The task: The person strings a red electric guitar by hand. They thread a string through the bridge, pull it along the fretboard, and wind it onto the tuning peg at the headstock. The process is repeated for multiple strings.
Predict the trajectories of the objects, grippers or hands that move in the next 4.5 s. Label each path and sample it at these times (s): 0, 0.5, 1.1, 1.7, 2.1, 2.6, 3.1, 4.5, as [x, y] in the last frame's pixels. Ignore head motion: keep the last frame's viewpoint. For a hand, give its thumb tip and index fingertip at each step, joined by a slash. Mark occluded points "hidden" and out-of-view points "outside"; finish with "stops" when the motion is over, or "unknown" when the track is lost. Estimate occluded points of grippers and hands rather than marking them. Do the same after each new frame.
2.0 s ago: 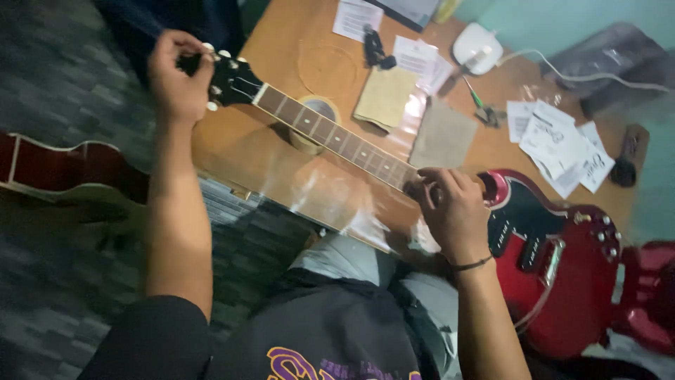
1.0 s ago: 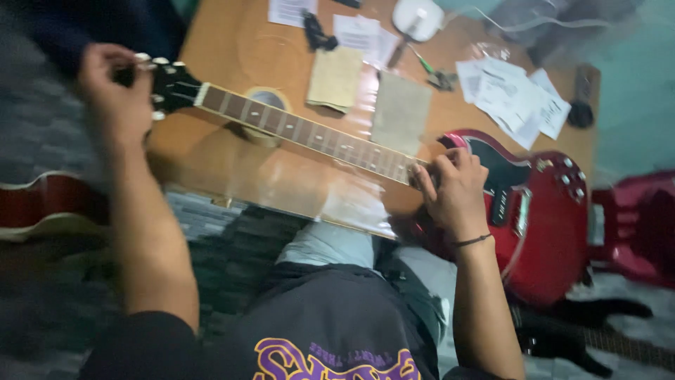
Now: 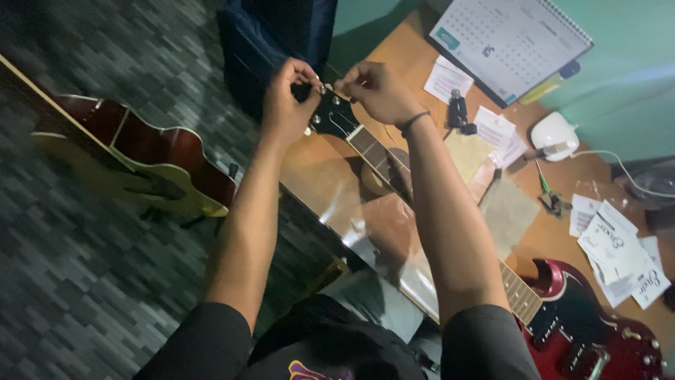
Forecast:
right hand: [344, 83]/[345, 88] [326, 84]/[324, 86] [328, 89]/[322, 87] [328, 88]/[328, 88] [332, 88]/[325, 85] [322, 82]/[339, 96] [315, 79]/[333, 89] [332, 86]/[328, 90]

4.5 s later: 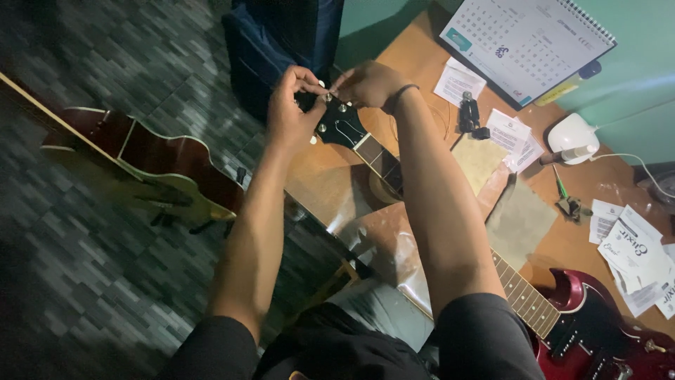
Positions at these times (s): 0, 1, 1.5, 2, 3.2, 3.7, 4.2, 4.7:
right hand: [339, 94]/[335, 98] [348, 93]/[358, 99] [341, 92]/[335, 96] [335, 91]/[353, 100] [329, 86]/[351, 96] [335, 85]/[353, 99] [340, 92]/[343, 97] [339, 94]/[335, 101]

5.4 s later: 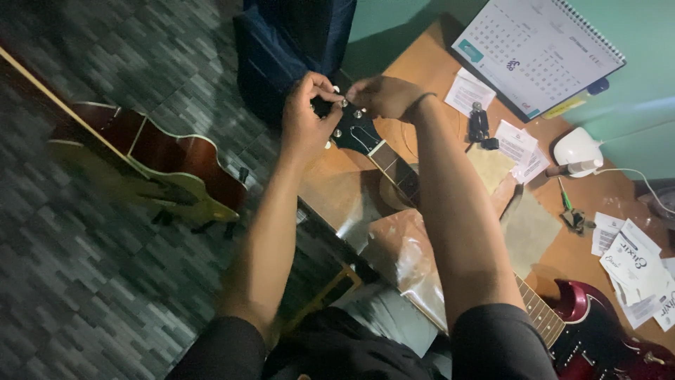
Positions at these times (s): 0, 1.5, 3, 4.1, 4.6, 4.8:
right hand: [349, 94]/[350, 109] [341, 93]/[352, 107] [353, 100]/[356, 114] [359, 100]/[365, 111] [345, 91]/[354, 103] [344, 91]/[354, 104]

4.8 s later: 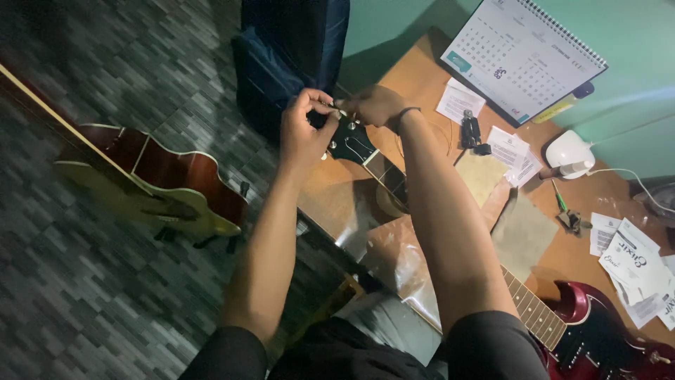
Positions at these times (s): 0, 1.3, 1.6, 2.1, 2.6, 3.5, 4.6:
left hand: [336, 113]/[330, 105] [332, 115]/[336, 109] [330, 116]/[333, 114] [331, 123]/[326, 121] [352, 139]/[332, 124] [354, 144]/[333, 120] [366, 159]/[334, 123]

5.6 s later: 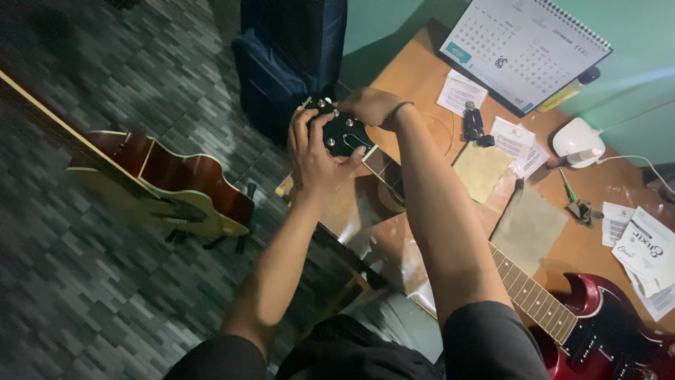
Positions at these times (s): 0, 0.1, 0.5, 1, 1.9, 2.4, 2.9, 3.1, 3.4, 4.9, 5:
thin metal guitar string: [385, 167] [384, 167] [386, 167] [384, 167] [389, 168] [390, 168] [450, 222] [486, 256] [487, 255] [483, 253] [470, 243]
left hand: [365, 153]/[331, 117] [364, 154]/[331, 118] [363, 151]/[338, 115] [366, 151]/[346, 120] [372, 158]/[354, 130] [400, 198]/[381, 150] [446, 246]/[435, 205] [478, 276]/[475, 241] [541, 329]/[538, 296] [558, 357]/[555, 315] [531, 332]/[527, 293]
right hand: [336, 101]/[342, 113] [338, 105]/[342, 114] [340, 102]/[345, 112] [338, 103]/[352, 119] [336, 104]/[345, 111] [399, 183]/[397, 173] [460, 244]/[464, 231] [497, 278]/[503, 264] [555, 331]/[564, 318] [586, 352]/[589, 341] [563, 337]/[568, 326]

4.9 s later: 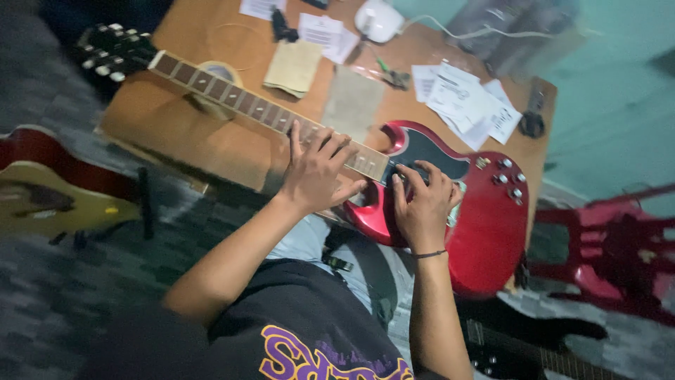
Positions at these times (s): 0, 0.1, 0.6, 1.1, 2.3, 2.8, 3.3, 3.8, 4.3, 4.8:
thin metal guitar string: [285, 119] [273, 115] [220, 91] [177, 66] [176, 66] [176, 65] [178, 67] [168, 63] [170, 65] [181, 70]
white guitar tuning peg: [132, 32] [132, 32] [132, 32] [150, 28] [129, 25] [124, 23] [144, 31] [143, 27] [130, 23] [138, 27]
left hand: [365, 184]/[356, 152] [344, 173]/[332, 143] [210, 96]/[186, 61] [192, 83]/[162, 46] [179, 79]/[158, 46] [183, 81]/[157, 44] [189, 82]/[159, 48] [108, 28]/[93, 6] [114, 36]/[94, 5] [138, 44]/[99, 5]
right hand: [396, 178]/[399, 170] [375, 171]/[377, 162] [240, 116]/[242, 103] [150, 21]/[168, 36] [112, 21]/[148, 38] [134, 31]/[144, 36] [150, 34]/[170, 50] [157, 28]/[160, 44] [143, 32]/[152, 40] [139, 29]/[154, 43]

